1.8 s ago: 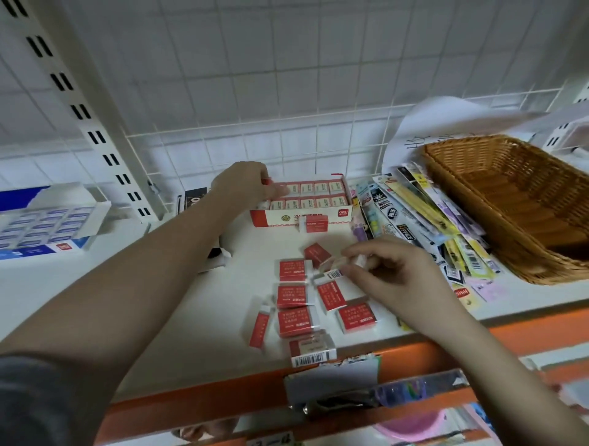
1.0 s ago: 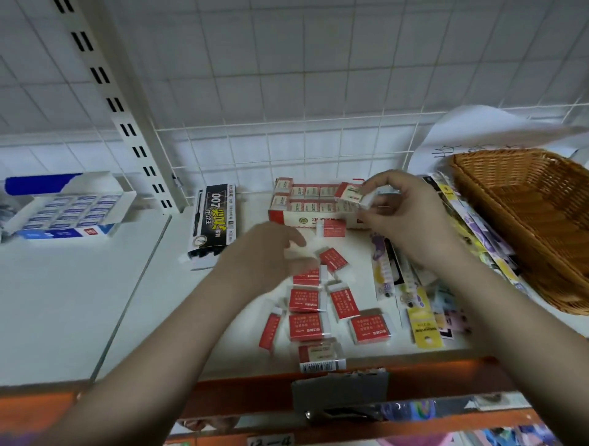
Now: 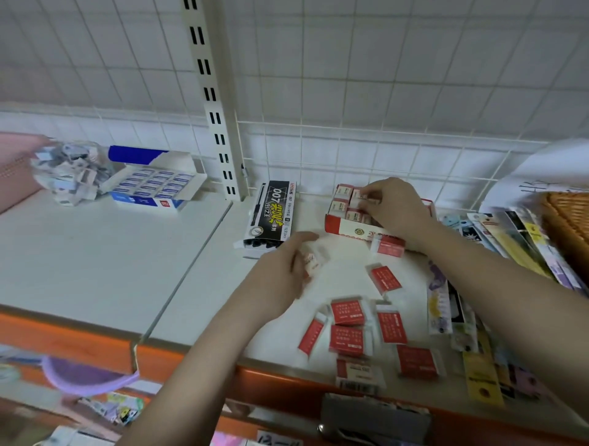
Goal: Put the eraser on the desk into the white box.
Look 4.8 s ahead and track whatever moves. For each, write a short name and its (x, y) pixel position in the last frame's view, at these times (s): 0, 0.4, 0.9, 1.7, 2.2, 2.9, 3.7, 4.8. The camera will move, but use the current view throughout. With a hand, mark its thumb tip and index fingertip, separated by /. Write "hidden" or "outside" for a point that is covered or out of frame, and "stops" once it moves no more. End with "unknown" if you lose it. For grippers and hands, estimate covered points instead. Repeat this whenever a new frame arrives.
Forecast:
red and white eraser: (311, 261) (327, 233) (354, 192) (361, 202) (356, 209) (356, 209) hidden hidden
red and white eraser: (385, 279) (381, 278) (438, 287) (484, 254) (451, 210) (376, 198) hidden hidden
red and white eraser: (388, 246) (388, 246) (388, 246) (388, 246) (382, 252) (282, 268) (382, 206) (385, 209)
red and white eraser: (390, 326) (390, 326) (390, 326) (390, 326) (390, 326) (390, 326) (390, 324) (449, 320)
left hand: (299, 248)/(320, 237) (331, 250)/(332, 217) (379, 197)/(362, 191) (367, 209)/(357, 206) (383, 246)/(383, 222) (288, 268)/(290, 250) (381, 204)/(382, 190) (391, 223)/(380, 199)
right hand: (361, 199)/(359, 190) (371, 271)/(371, 252) (424, 276)/(429, 268) (468, 259)/(489, 258) (428, 221)/(437, 180) (376, 204)/(373, 192) (377, 334)/(382, 296) (425, 322)/(444, 295)

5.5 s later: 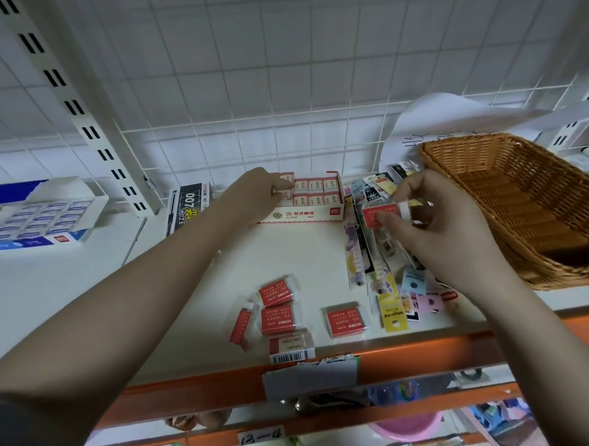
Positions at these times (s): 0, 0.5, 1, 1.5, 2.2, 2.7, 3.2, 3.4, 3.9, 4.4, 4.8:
red and white eraser: (385, 214) (309, 181) (297, 188) (298, 184) (288, 178) hidden hidden hidden hidden hidden hidden
red and white eraser: (277, 292) (275, 290) (250, 272) (234, 264) (239, 217) (305, 189) hidden hidden hidden hidden hidden
red and white eraser: (346, 321) (346, 321) (346, 321) (346, 321) (346, 321) (342, 318) (363, 246) (357, 213) (331, 195) (319, 187) (317, 186)
red and white eraser: (280, 318) (280, 318) (280, 318) (280, 318) (280, 318) (280, 318) (280, 318) (280, 318) (280, 317) (266, 285) (246, 274)
left hand: (282, 188)/(293, 183) (290, 301)/(301, 275) (260, 271)/(270, 253) (244, 276)/(253, 249) (249, 218)/(254, 208) (315, 199)/(313, 191) (309, 199)/(317, 192) (297, 241)/(303, 235) (282, 320)/(299, 296) (270, 285)/(278, 275) (232, 252)/(231, 281)
right hand: (374, 216)/(390, 204) (307, 193)/(298, 179) (297, 203)/(297, 188) (289, 193)/(282, 173) (311, 248)/(300, 240) (355, 316)/(336, 289) (360, 265)/(348, 232) (361, 213)/(356, 195) (349, 197)/(331, 194) (321, 188)/(316, 180) (322, 181)/(318, 179)

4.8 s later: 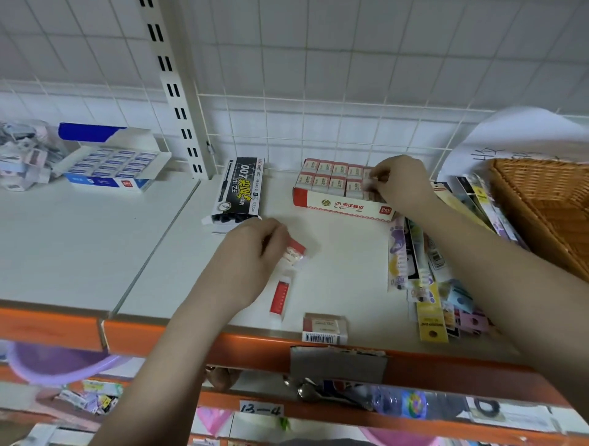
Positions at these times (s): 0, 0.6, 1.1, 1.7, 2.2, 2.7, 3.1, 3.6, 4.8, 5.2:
red and white eraser: (293, 250) (295, 189) (364, 170) hidden hidden hidden hidden hidden hidden hidden
eraser with barcode sleeve: (324, 329) (320, 328) (399, 296) (435, 273) (430, 218) (395, 173) (385, 180) (402, 180) (392, 182) (401, 178)
red and white eraser: (280, 296) (280, 296) (280, 296) (280, 296) (280, 296) (280, 296) (265, 320) (289, 255) (352, 187) hidden
left hand: (283, 227)/(278, 254) (287, 176)/(301, 175) (373, 164)/(370, 162) (378, 179)/(381, 181) (353, 185)/(378, 186) (309, 267)/(291, 264) (288, 294)/(288, 282) (291, 236)/(300, 234) (335, 188)/(347, 179) (352, 196)/(387, 179)
right hand: (377, 178)/(372, 175) (313, 334)/(293, 312) (386, 310)/(368, 294) (417, 283)/(411, 254) (422, 232)/(421, 200) (378, 186)/(393, 170) (383, 185)/(385, 185) (393, 183)/(390, 168) (399, 173)/(393, 171) (403, 166)/(394, 167)

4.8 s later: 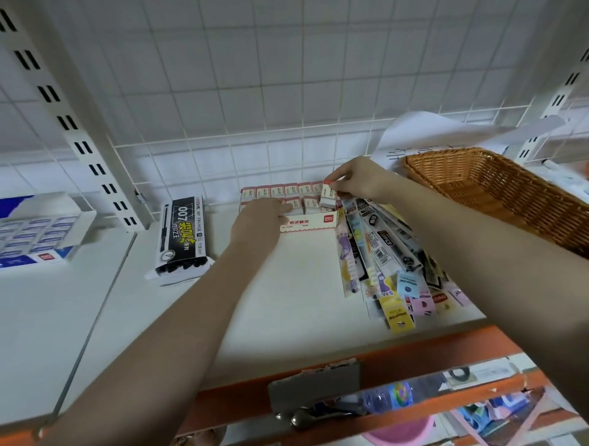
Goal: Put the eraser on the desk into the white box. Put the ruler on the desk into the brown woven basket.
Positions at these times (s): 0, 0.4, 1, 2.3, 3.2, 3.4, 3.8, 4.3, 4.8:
bunch of colorful packaged rulers: (387, 248) (387, 248) (387, 248) (363, 223) (414, 146) (395, 175) (396, 176) outside (547, 162)
left hand: (278, 210)/(287, 200) (295, 215)/(322, 193) (323, 202)/(322, 215) (350, 219)/(331, 213) (410, 119)/(397, 130) (395, 146)/(389, 159) (343, 148)/(344, 156) (538, 104)/(529, 116) (500, 117)/(478, 126)
right hand: (332, 185)/(326, 183) (333, 178)/(326, 180) (388, 178)/(396, 189) (383, 222)/(389, 217) (407, 155)/(405, 132) (387, 194)/(378, 172) (425, 201)/(406, 170) (566, 143)/(565, 138) outside

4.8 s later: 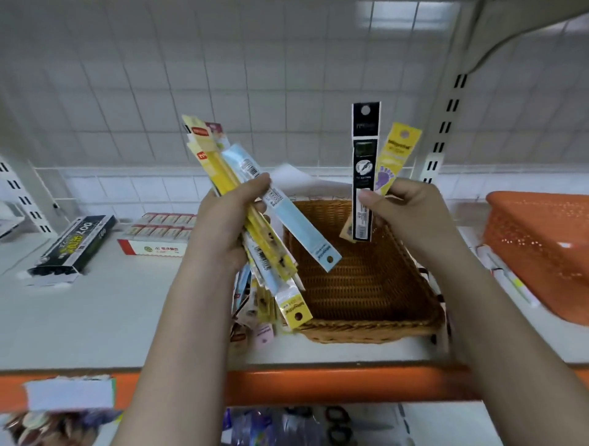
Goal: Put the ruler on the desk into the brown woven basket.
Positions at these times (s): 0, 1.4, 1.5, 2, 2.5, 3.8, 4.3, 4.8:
bunch of colorful packaged rulers: (262, 221) (301, 236) (295, 235) (312, 229) (300, 238) (287, 232) (280, 231) (289, 251)
left hand: (269, 178)/(263, 183) (312, 211)/(324, 212) (311, 213)/(314, 211) (318, 193)/(325, 197) (310, 209)/(306, 207) (301, 211)/(302, 208) (297, 203)/(289, 211) (283, 209)/(296, 218)
right hand: (359, 188)/(361, 202) (310, 224)/(305, 219) (327, 219)/(320, 216) (314, 223)/(311, 216) (355, 217)/(340, 225) (314, 235)/(306, 242) (350, 212)/(353, 207) (347, 232)/(335, 221)

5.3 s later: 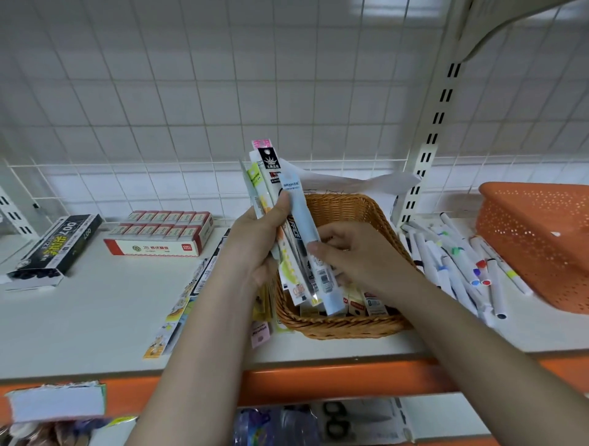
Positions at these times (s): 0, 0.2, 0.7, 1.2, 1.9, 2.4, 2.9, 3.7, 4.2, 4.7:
bunch of colorful packaged rulers: (290, 230) (285, 227) (279, 222) (276, 223) (283, 216) (241, 208) (246, 210) (278, 222) (292, 193) (347, 277)
left hand: (295, 194)/(299, 203) (301, 210)/(303, 207) (302, 210)/(300, 209) (300, 207)/(300, 210) (307, 207)/(303, 205) (260, 193)/(256, 192) (272, 192)/(270, 189) (297, 190)/(315, 204) (277, 155)/(315, 170) (317, 267)/(324, 264)
right hand: (302, 242)/(298, 242) (327, 218)/(322, 218) (330, 219)/(328, 220) (332, 211)/(331, 220) (376, 151)/(363, 159) (332, 258)/(329, 253) (330, 244)/(311, 224) (363, 191)/(371, 200) (293, 266)/(286, 265) (382, 232)/(344, 229)

